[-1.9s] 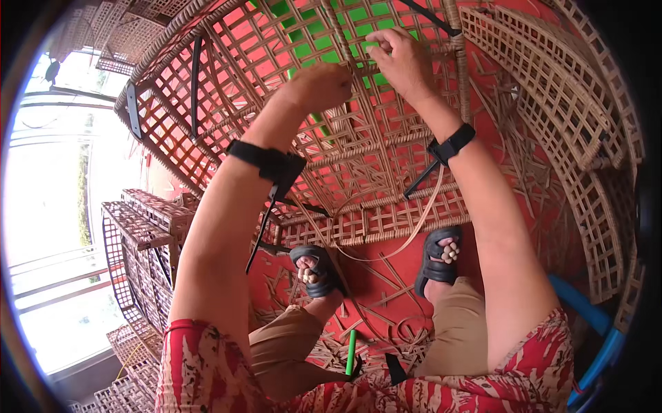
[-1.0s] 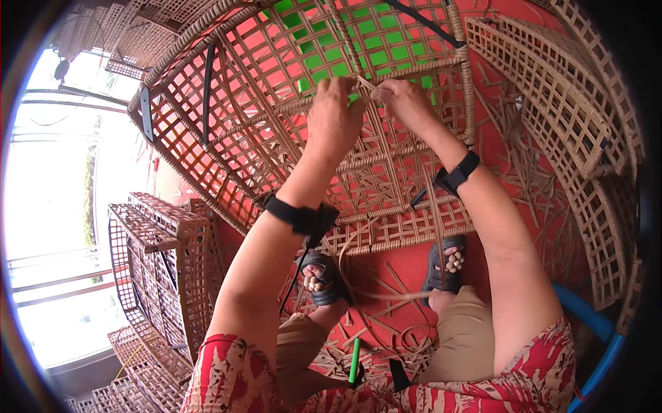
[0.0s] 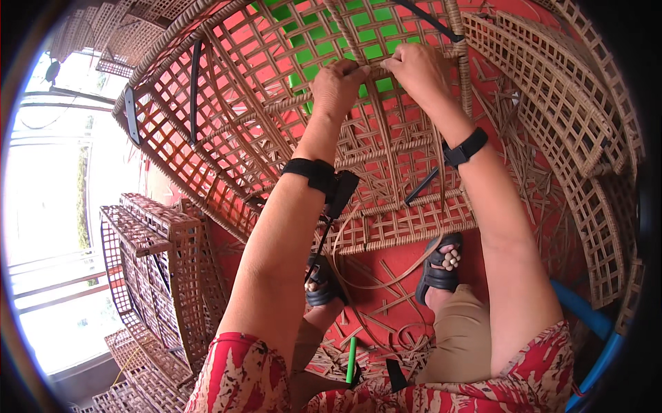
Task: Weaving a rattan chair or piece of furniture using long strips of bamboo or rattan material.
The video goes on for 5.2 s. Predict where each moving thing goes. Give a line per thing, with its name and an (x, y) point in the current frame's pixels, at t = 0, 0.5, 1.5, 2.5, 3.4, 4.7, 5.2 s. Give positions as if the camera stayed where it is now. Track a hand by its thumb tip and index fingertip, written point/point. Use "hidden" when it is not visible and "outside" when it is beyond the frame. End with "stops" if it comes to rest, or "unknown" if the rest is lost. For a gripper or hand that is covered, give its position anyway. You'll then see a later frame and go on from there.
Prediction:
long tan rattan strip: (414, 268) (405, 270) (428, 221) (421, 245) (359, 149) (406, 250) (394, 271)
left hand: (368, 69)/(362, 74) (366, 69)/(360, 67) (351, 77)/(361, 74) (366, 94)/(368, 97) (417, 199)/(409, 189) (354, 140)/(355, 135) (343, 94)/(340, 98)
right hand: (385, 60)/(398, 64) (374, 58)/(386, 55) (363, 81)/(361, 41) (372, 75)/(358, 44) (360, 91)/(361, 81) (373, 107)/(377, 87) (360, 103)/(362, 95)

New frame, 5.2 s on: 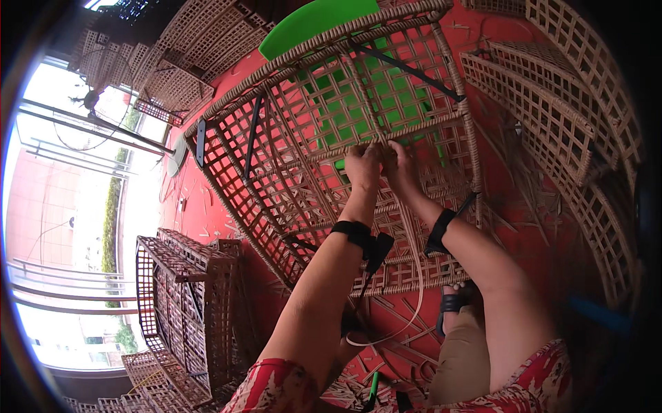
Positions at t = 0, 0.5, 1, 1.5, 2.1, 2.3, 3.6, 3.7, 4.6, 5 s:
long tan rattan strip: (420, 294) (427, 294) (432, 276) (435, 278) (446, 253) (439, 256) (389, 307) (387, 309) (388, 164) (425, 328)
left hand: (370, 141)/(368, 144) (375, 146)/(377, 152) (386, 148)/(387, 147) (389, 146)/(392, 143) (387, 140)/(392, 148) (388, 139)/(393, 149) (383, 149)/(381, 146) (382, 149)/(378, 148) (395, 180)/(395, 179) (394, 148)/(396, 148)
right hand: (384, 148)/(385, 141) (388, 151)/(387, 137) (386, 145)/(383, 142) (389, 146)/(383, 145) (404, 138)/(408, 135) (398, 142)/(398, 137) (393, 150)/(394, 138) (393, 149)/(392, 138) (394, 144)/(392, 145) (397, 150)/(394, 150)

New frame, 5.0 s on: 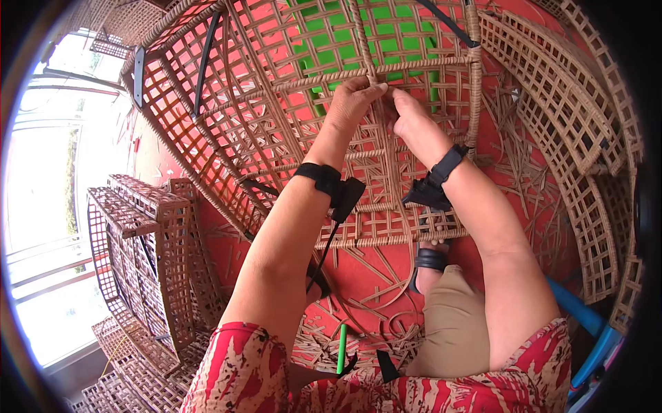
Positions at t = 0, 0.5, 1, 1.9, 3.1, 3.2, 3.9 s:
long tan rattan strip: (398, 294) (412, 207) (495, 205) (354, 258) (376, 213) (373, 213) (424, 206)
left hand: (380, 85)/(381, 86) (390, 131)/(376, 132) (435, 234)/(424, 228) (380, 106)/(371, 102) (384, 107)/(387, 99) (386, 108)/(388, 99) (429, 326)/(408, 309)
right hand: (380, 88)/(377, 88) (365, 88)/(375, 95) (380, 92)/(381, 85) (384, 94)/(382, 99) (386, 102)/(386, 101) (387, 102)/(387, 101) (374, 110)/(382, 97)

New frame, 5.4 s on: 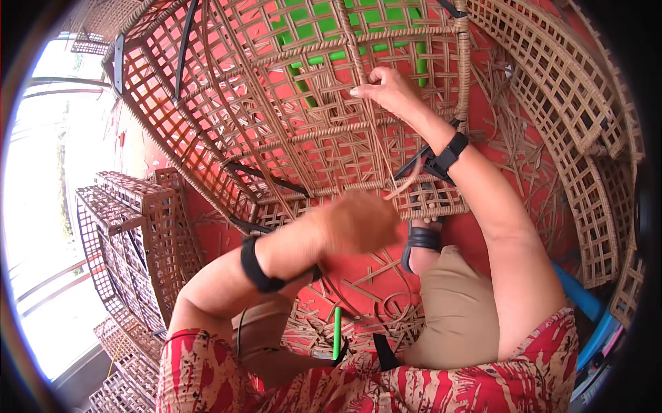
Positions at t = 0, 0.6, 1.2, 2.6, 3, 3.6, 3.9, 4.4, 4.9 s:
long tan rattan strip: (410, 181) (372, 267) (398, 265) (407, 140) (376, 260) (389, 256) (385, 257) (402, 225) (376, 260)
left hand: (389, 242)/(373, 229) (357, 90)/(349, 83) (364, 88)/(362, 88) (394, 181)/(392, 172) (362, 94)/(357, 93) (363, 94)/(359, 96) (360, 110)/(348, 106) (397, 325)/(388, 315) (367, 103)/(360, 103)
right hand: (355, 91)/(372, 89) (365, 90)/(359, 81) (372, 83)/(372, 79) (366, 95)/(362, 87) (368, 93)/(362, 91) (368, 95)/(364, 84) (366, 101)/(361, 89) (366, 110)/(369, 94) (372, 102)/(368, 94)

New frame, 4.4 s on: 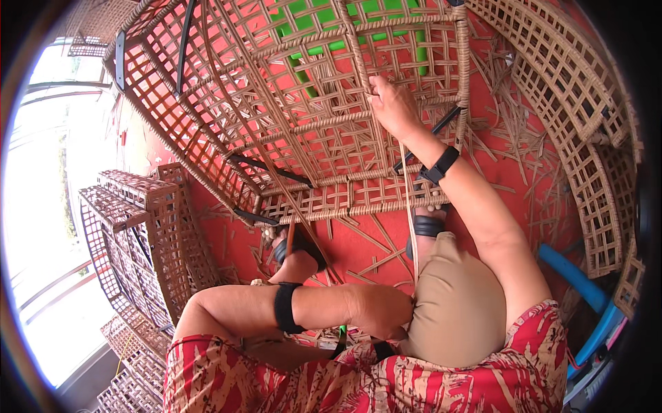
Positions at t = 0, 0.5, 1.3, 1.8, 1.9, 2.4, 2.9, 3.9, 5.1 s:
long tan rattan strip: (410, 212) (384, 247) (382, 239) (358, 243) (380, 228) (388, 160) (357, 268) (387, 229) (383, 210)
left hand: (405, 313)/(396, 303) (374, 92)/(367, 92) (373, 91)/(368, 91) (369, 105)/(359, 99) (367, 109)/(358, 104) (395, 228)/(385, 192) (377, 161)/(372, 149) (370, 98)/(364, 94) (373, 96)/(365, 94)

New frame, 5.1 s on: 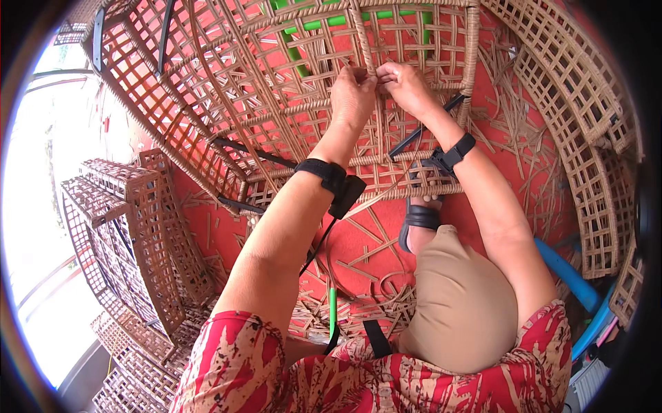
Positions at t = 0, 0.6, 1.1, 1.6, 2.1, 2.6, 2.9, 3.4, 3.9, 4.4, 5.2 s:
long tan rattan strip: (378, 198) (382, 184) (386, 193) (386, 193) (413, 199) (430, 234) (386, 242) (384, 238) (385, 232) stops
left hand: (371, 77)/(362, 74) (379, 82)/(374, 86) (375, 84)/(372, 85) (372, 90)/(366, 79) (393, 300)/(387, 294) (379, 94)/(376, 89) (382, 94)/(379, 94) (381, 94)/(383, 86) (373, 96)/(374, 90) (365, 96)/(371, 97) (105, 227)/(113, 174)
right hand: (380, 84)/(372, 75) (388, 79)/(387, 81) (381, 90)/(376, 61) (388, 90)/(377, 60) (376, 99)/(379, 97) (390, 97)/(389, 96) (392, 82)/(401, 85) (391, 81)/(402, 81) (385, 89)/(383, 71) (375, 94)/(379, 75) (373, 94)/(379, 86)

